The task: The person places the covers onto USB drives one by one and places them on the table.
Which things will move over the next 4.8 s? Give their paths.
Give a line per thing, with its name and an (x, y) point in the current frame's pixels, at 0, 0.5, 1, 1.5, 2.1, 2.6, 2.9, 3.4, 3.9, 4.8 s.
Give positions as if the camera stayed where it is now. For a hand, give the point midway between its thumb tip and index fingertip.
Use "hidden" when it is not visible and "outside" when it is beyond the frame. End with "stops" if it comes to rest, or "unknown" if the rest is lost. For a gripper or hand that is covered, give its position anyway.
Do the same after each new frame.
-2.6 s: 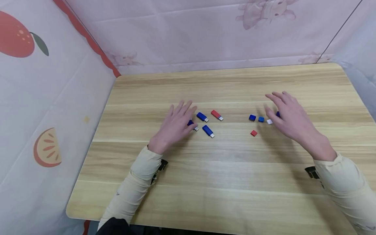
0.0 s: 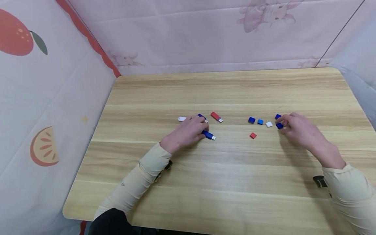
dark blue USB drive: (209, 135) (210, 134) (212, 132) (216, 136) (218, 133) (220, 133) (221, 134) (223, 134) (225, 136) (226, 138)
dark blue USB cap: (280, 126) (280, 126) (278, 126) (276, 123) (268, 124) (260, 127) (253, 131) (247, 133) (242, 136) (237, 138)
left hand: (204, 134) (205, 134) (207, 133) (212, 136) (212, 133) (214, 133) (215, 134) (216, 135) (218, 136) (220, 138)
right hand: (275, 126) (276, 126) (275, 126) (272, 124) (264, 125) (257, 129) (250, 132) (245, 135) (240, 138) (234, 139)

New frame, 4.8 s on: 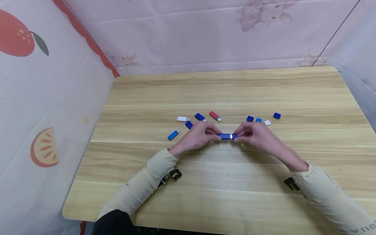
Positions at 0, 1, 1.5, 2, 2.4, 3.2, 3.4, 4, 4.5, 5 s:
dark blue USB drive: (224, 136) (224, 137) (224, 138) (224, 140) (222, 142) stops
dark blue USB cap: (235, 136) (233, 137) (232, 138) (231, 140) (230, 142) (230, 144) stops
left hand: (219, 137) (218, 137) (218, 138) (218, 140) (217, 141) (216, 145) (216, 145) (217, 145) (214, 138) (210, 120)
right hand: (232, 138) (230, 139) (229, 140) (228, 141) (227, 143) (226, 146) (226, 146) (226, 146) (224, 143) (228, 139)

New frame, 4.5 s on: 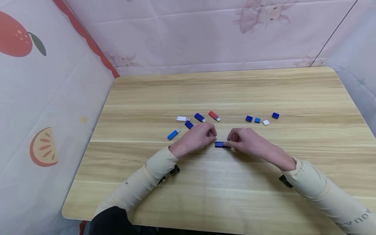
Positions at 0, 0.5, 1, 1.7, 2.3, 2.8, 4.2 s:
left hand: (213, 137) (209, 120) (209, 116) (209, 115) (210, 115) (209, 117) (213, 121)
right hand: (224, 143) (228, 138) (231, 136) (242, 130) (250, 130) (248, 134) (245, 130)

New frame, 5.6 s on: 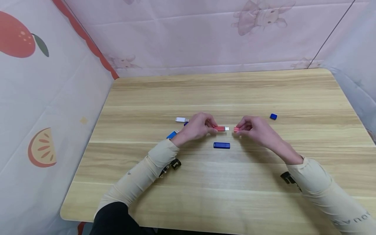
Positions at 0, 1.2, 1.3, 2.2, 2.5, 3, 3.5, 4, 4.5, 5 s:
red USB cap: (236, 130) (231, 130) (231, 130) (229, 131) (228, 131) (229, 131) (229, 134) stops
right hand: (234, 132) (229, 132) (229, 132) (227, 133) (226, 133) (226, 134) (226, 136) stops

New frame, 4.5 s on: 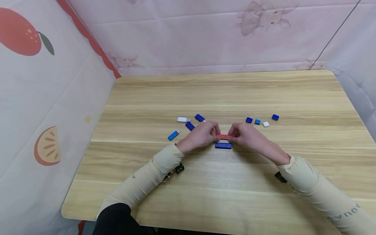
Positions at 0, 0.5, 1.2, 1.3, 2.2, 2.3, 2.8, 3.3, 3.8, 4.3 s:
left hand: (217, 137) (216, 137) (203, 126) (202, 126) (187, 126) (187, 126) (188, 127) (188, 128) (189, 127) (191, 127)
right hand: (226, 138) (226, 138) (229, 135) (229, 134) (237, 128) (239, 127) (248, 120) (248, 121) (246, 121) (245, 122)

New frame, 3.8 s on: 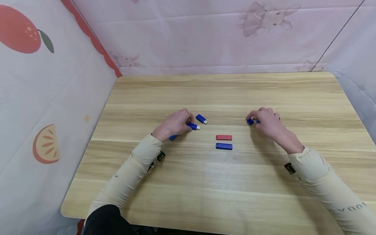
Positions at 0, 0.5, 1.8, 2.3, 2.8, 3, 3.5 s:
dark blue USB drive: (193, 126) (195, 126) (207, 119) (212, 125) (216, 122) stops
dark blue USB cap: (250, 121) (250, 122) (243, 120) (239, 121) (236, 121) stops
left hand: (190, 127) (192, 127) (204, 121) (209, 125) (212, 120) stops
right hand: (247, 122) (246, 123) (240, 121) (236, 122) (232, 121) stops

